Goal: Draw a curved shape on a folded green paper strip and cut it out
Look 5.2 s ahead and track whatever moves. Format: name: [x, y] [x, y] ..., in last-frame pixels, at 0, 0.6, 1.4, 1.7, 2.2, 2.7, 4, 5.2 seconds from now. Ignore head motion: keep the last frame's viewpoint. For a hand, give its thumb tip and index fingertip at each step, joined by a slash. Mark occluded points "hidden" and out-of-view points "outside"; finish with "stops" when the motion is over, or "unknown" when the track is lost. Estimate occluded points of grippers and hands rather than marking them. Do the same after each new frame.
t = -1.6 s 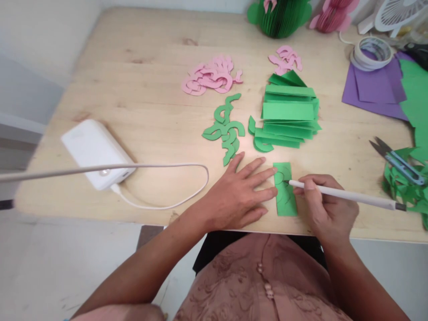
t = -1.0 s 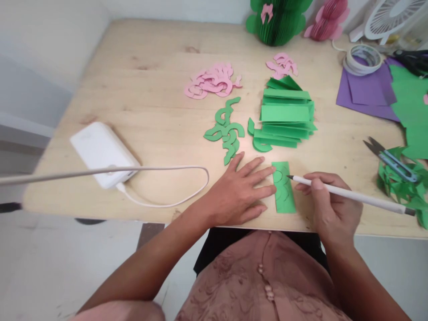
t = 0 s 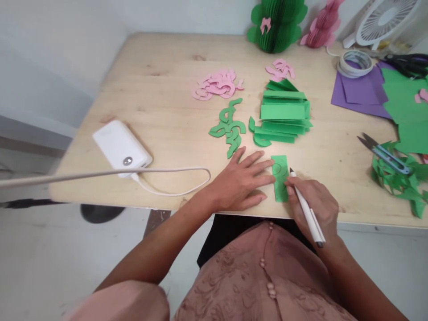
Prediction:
white pen: [307, 210] [301, 206] [300, 206] [300, 206] [305, 205] [332, 202] [320, 199] [342, 200]
left hand: [264, 196]/[273, 183] [265, 196]/[274, 182] [274, 196]/[275, 180] stops
right hand: [290, 190]/[285, 181] [286, 191]/[282, 181] [285, 192]/[281, 182] [286, 192]/[281, 182] [290, 193]/[287, 182] [293, 191]/[294, 189] [287, 188]/[287, 187] [301, 186]/[300, 188]

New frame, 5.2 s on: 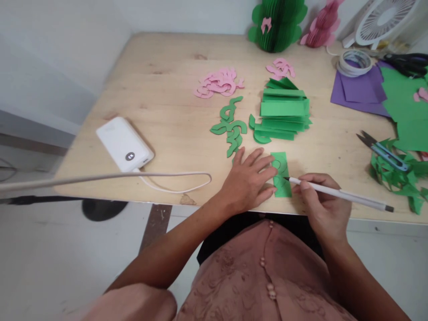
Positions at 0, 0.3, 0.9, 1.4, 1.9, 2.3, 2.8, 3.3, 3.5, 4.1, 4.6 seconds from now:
white pen: [339, 193] [328, 204] [318, 208] [328, 194] [325, 193] [324, 193] [325, 194] stops
right hand: [299, 181]/[298, 183] [295, 188]/[292, 180] [291, 192]/[286, 181] [291, 186]/[288, 189] [290, 187]/[287, 190] [289, 186]/[286, 189] [290, 186]/[287, 189] [291, 186]/[288, 189] [292, 184]/[288, 189] stops

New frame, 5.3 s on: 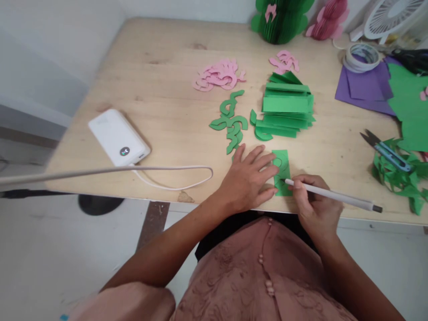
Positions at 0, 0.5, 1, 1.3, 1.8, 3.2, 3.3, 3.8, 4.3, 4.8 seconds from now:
white pen: [332, 194] [331, 195] [330, 195] [329, 194] [337, 195] [332, 195] [332, 195] [332, 196] [338, 195] [351, 200]
right hand: [296, 182]/[293, 184] [295, 182]/[293, 183] [295, 182]/[292, 182] [294, 182]/[291, 181] [300, 182]/[296, 182] [296, 182]/[292, 183] [296, 182]/[292, 184] [295, 183]/[292, 185] [300, 184]/[296, 187] [315, 181]/[308, 177]

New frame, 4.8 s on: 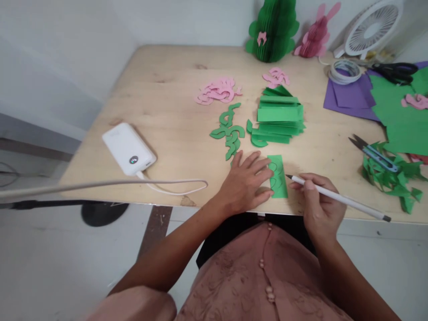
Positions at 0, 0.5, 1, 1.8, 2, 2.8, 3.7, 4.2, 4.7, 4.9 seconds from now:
white pen: [338, 197] [331, 200] [317, 200] [309, 195] [307, 196] [302, 193] [298, 190] [311, 193] stops
curved green paper template: [276, 182] [276, 182] [276, 182] [276, 182] [276, 182] [285, 185] [296, 168] [297, 170] [295, 167] [295, 168]
left hand: [271, 193]/[271, 179] [270, 190]/[271, 179] [265, 181]/[266, 177] [273, 195]/[275, 181] [275, 198]/[278, 181] [273, 195]/[277, 181] [267, 185]/[273, 179] [264, 171]/[272, 164] [272, 160]/[274, 159] [273, 157]/[270, 160]
right hand: [306, 181]/[300, 178] [308, 184]/[302, 175] [307, 186]/[301, 172] [303, 187]/[297, 171] [301, 186]/[296, 170] [298, 185]/[293, 170] [295, 186]/[290, 171] [303, 181]/[299, 169] stops

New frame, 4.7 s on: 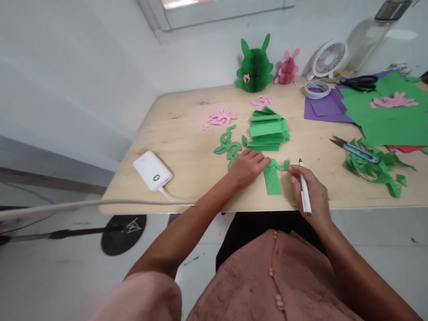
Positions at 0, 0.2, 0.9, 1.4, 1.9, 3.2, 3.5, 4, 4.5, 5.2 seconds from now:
white pen: [305, 188] [305, 188] [303, 187] [302, 187] [302, 187] [327, 157] [317, 155] stops
blue thread snips: [356, 150] [356, 150] [356, 150] [356, 150] [356, 150] [356, 150] [356, 150] [348, 146] [346, 145] [378, 119]
curved green paper template: [281, 166] [280, 166] [252, 151] [241, 147] stops
left hand: [264, 164]/[267, 164] [265, 162]/[264, 165] [237, 148]/[241, 151] [227, 155]/[229, 157] [251, 167]/[252, 153] [264, 183]/[272, 176] [262, 182]/[270, 175] [261, 181]/[268, 173] stops
right hand: [292, 179]/[290, 169] [292, 179]/[290, 169] [292, 180]/[290, 171] [292, 181]/[291, 172] [293, 180]/[291, 172] [320, 160]/[309, 154] [336, 155]/[324, 144] [345, 149]/[347, 147] [342, 151]/[349, 147] [362, 117]/[366, 125]

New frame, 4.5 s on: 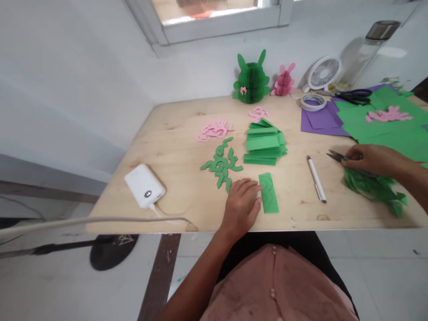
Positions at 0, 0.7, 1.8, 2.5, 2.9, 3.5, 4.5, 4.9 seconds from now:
folded green paper strip: [269, 193] [269, 193] [269, 193] [269, 193] [266, 188] [267, 166] stops
blue thread snips: [344, 159] [373, 139] [275, 166] [270, 165] [277, 157] [291, 165] [273, 164] [272, 165]
left hand: [259, 199]/[264, 189] [259, 198]/[265, 189] [261, 202]/[266, 197] [261, 202]/[266, 195] [263, 185]/[259, 174] [275, 155]/[272, 159] [273, 151]/[272, 155] [271, 152]/[271, 156]
right hand: [341, 165]/[347, 161] [359, 135]/[364, 142] [273, 172]/[274, 173] [268, 174]/[268, 173] [272, 169]/[271, 165] [295, 158]/[282, 168] [279, 162]/[278, 183] [278, 164]/[277, 184]

